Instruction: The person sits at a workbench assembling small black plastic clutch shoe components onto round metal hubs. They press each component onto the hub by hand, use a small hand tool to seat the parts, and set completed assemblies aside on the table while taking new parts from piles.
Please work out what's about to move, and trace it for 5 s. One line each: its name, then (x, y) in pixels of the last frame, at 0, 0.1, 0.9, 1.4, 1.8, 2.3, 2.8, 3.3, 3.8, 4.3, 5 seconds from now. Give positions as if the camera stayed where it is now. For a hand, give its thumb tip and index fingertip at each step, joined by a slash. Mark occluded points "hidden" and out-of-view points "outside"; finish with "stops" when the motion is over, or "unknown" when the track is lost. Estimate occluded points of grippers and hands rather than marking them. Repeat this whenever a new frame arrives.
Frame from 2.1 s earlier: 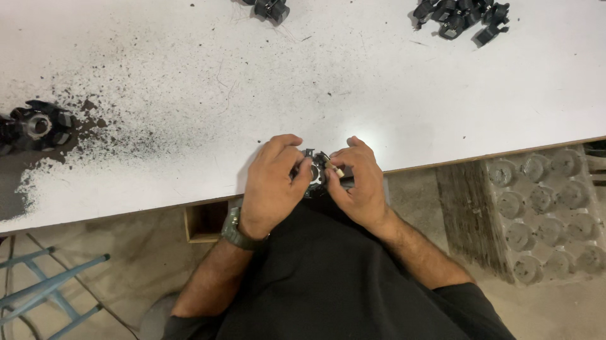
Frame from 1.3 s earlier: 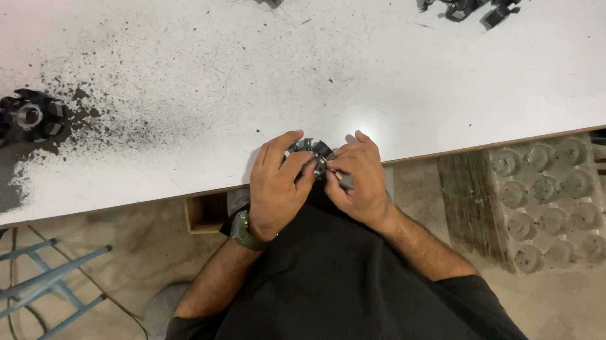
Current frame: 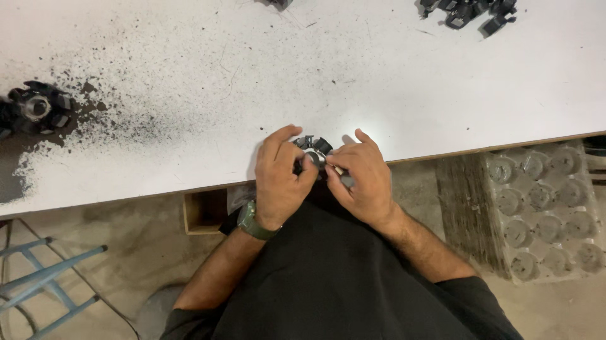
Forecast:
round black stator with metal hub: (312, 160) (311, 159) (316, 162) (312, 163) (311, 161) (348, 140) (452, 78) stops
round black stator with metal hub: (39, 107) (39, 107) (39, 107) (39, 107) (39, 107) (39, 107) (60, 104) (217, 138) (290, 156) (293, 156) (311, 163)
round black stator with metal hub: (4, 119) (4, 119) (4, 119) (4, 119) (4, 119) (4, 119) (1, 103) (184, 81) (210, 78) stops
small blade tool with taped handle: (336, 169) (347, 167) (335, 166) (332, 168) (330, 170) (371, 140) (436, 109) (437, 111) (361, 153) (335, 154) (340, 172)
left hand: (308, 157)/(301, 154) (303, 155)/(295, 142) (303, 152)/(301, 142) (305, 154)/(302, 147) (301, 158)/(299, 152) (274, 139)/(263, 128) (78, 88)/(3, 62) (246, 156)/(175, 108) (299, 172)/(277, 132) (298, 163)/(291, 152) (315, 164)/(310, 154)
right hand: (330, 167)/(334, 160) (335, 161)/(340, 155) (325, 165)/(328, 158) (322, 169)/(326, 159) (321, 168)/(324, 162) (362, 137)/(365, 131) (435, 114)/(441, 109) (433, 114)/(443, 110) (358, 156)/(366, 151) (331, 159)/(337, 150) (331, 169)/(335, 163)

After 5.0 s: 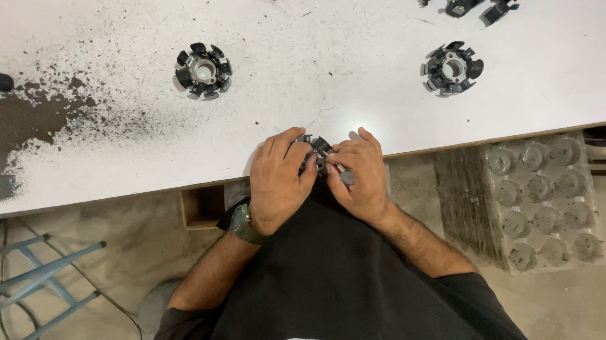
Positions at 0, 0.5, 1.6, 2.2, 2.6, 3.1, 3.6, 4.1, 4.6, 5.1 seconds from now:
round black stator with metal hub: (309, 158) (309, 145) (310, 144) (311, 144) (312, 144) (311, 145) (313, 146) (313, 146) (316, 147) (321, 146)
small blade tool with taped handle: (338, 166) (340, 156) (335, 154) (336, 150) (336, 152) (339, 144) (338, 145) (332, 150) (333, 152) (341, 150)
left hand: (312, 158)/(308, 148) (309, 149)/(308, 140) (315, 147)/(310, 143) (313, 142)/(307, 142) (313, 142)/(308, 143) (305, 138)/(305, 124) (306, 143)/(305, 133) (304, 137)/(301, 130) (307, 145)/(304, 135) (317, 144)/(313, 133)
right hand: (329, 164)/(333, 158) (332, 155)/(337, 144) (327, 152)/(327, 142) (328, 149)/(329, 140) (330, 148)/(328, 141) (330, 142)/(334, 133) (329, 145)/(332, 134) (323, 150)/(324, 139) (324, 151)/(327, 142) (332, 145)/(334, 139)

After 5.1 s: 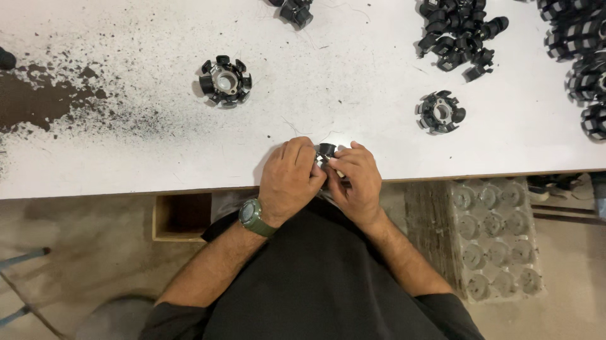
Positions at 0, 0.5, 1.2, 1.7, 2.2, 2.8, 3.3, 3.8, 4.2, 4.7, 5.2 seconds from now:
round black stator with metal hub: (323, 165) (332, 159) (401, 124) stops
round black stator with metal hub: (224, 80) (224, 80) (268, 117) (297, 152) (295, 153) (296, 154) (302, 154) stops
small blade tool with taped handle: (337, 171) (349, 164) (411, 124) (348, 160) (324, 154) (321, 155) (321, 168) (320, 166) (321, 166) (324, 166) (327, 160)
left hand: (314, 164)/(313, 153) (298, 153)/(294, 153) (287, 146)/(254, 81) (307, 166)/(293, 144) (296, 151)/(284, 147) (260, 170)/(252, 158) (298, 159)/(295, 149) (296, 158)/(295, 151) (302, 154)/(297, 152) (301, 156)/(296, 152) (292, 155)/(285, 141)
right hand: (328, 166)/(332, 160) (340, 158)/(343, 153) (405, 126)/(412, 122) (345, 165)/(353, 156) (316, 157)/(319, 143) (313, 156)/(316, 146) (315, 168)/(319, 156) (314, 166)/(316, 154) (315, 165)/(317, 155) (315, 164)/(316, 156) (320, 158)/(324, 149)

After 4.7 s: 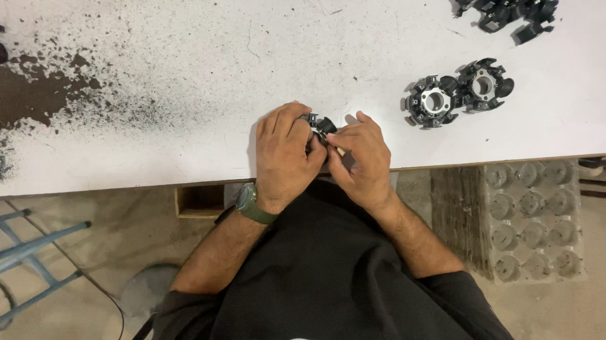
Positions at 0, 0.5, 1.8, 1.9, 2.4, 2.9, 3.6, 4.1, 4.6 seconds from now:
round black stator with metal hub: (315, 138) (310, 139) (310, 142) (309, 142) (310, 145) (312, 147) (315, 142) (316, 146) (407, 113)
small blade tool with taped handle: (338, 149) (342, 143) (331, 152) (330, 152) (331, 152) (329, 155) (328, 144) (459, 142) (489, 141)
left hand: (314, 139)/(308, 134) (303, 138)/(295, 124) (304, 134)/(304, 124) (305, 134)/(303, 124) (304, 134)/(304, 124) (299, 142)/(300, 133) (303, 140)/(302, 131) (335, 170)/(327, 110) (413, 134)/(440, 69)
right hand: (329, 147)/(330, 139) (335, 141)/(338, 131) (321, 150)/(324, 139) (322, 151)/(325, 140) (321, 149)/(323, 139) (319, 151)/(323, 142) (319, 144)/(322, 134) (455, 145)/(481, 141) (486, 139)/(506, 138)

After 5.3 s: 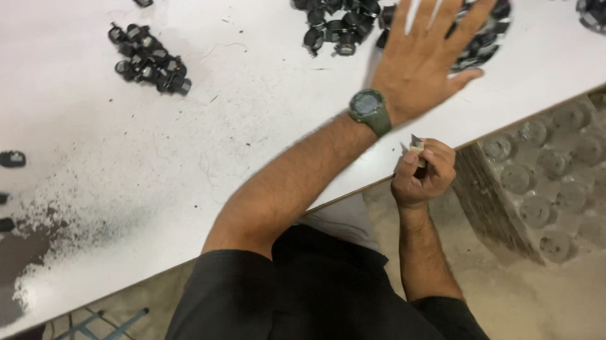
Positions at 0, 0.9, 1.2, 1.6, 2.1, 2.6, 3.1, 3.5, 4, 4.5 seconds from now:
small blade tool with taped handle: (417, 147) (321, 155) (239, 238) (201, 240) (280, 197) (316, 161) (303, 160) (291, 172) stops
bunch of small black coils: (8, 192) (8, 192) (8, 192) (9, 173) (189, 156) (204, 171) stops
small black coil: hidden hidden hidden hidden hidden (235, 174) (238, 168) (262, 191) (274, 193) (273, 195)
left hand: (477, 75)/outside (131, 245)/(100, 236) outside outside/(22, 113) (219, 145)/(216, 132) (208, 154)/(200, 156) (252, 177)/(232, 156) (273, 194)/(255, 187) (272, 197)/(265, 195) (268, 224)/(256, 204)
right hand: (412, 151)/(429, 150) (322, 160)/(317, 147) (239, 243)/(227, 238) (204, 248)/(187, 244) (281, 206)/(273, 195) (319, 166)/(318, 155) (314, 172)/(303, 171) (300, 191)/(287, 183) (284, 202)/(283, 187) (285, 206)/(283, 184)

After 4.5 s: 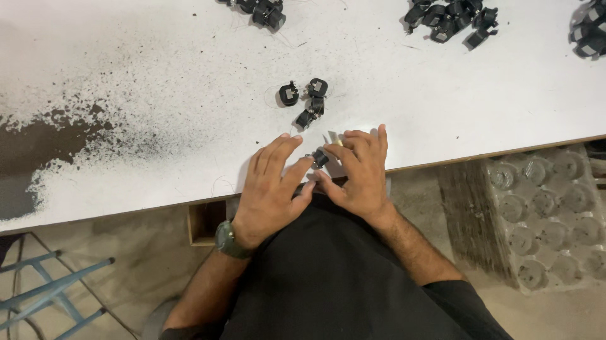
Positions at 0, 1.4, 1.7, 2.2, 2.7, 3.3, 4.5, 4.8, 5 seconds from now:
small blade tool with taped handle: (337, 142) (335, 176) (331, 179) (331, 183) (334, 184) (334, 186) (334, 174) (329, 148) (326, 154)
left hand: (307, 185)/(306, 160) (307, 175)/(306, 172) (307, 177)/(306, 176) (306, 178)/(303, 175) (309, 181)/(306, 177) (312, 176)/(310, 176) (305, 181)/(299, 173) (306, 177)/(298, 168) (300, 179)/(297, 173)
right hand: (322, 173)/(330, 151) (326, 178)/(328, 170) (328, 183)/(327, 177) (327, 186)/(329, 181) (330, 185)/(332, 182) (329, 186)/(331, 183) (334, 179)/(332, 176) (323, 177)/(325, 157) (316, 179)/(320, 160)

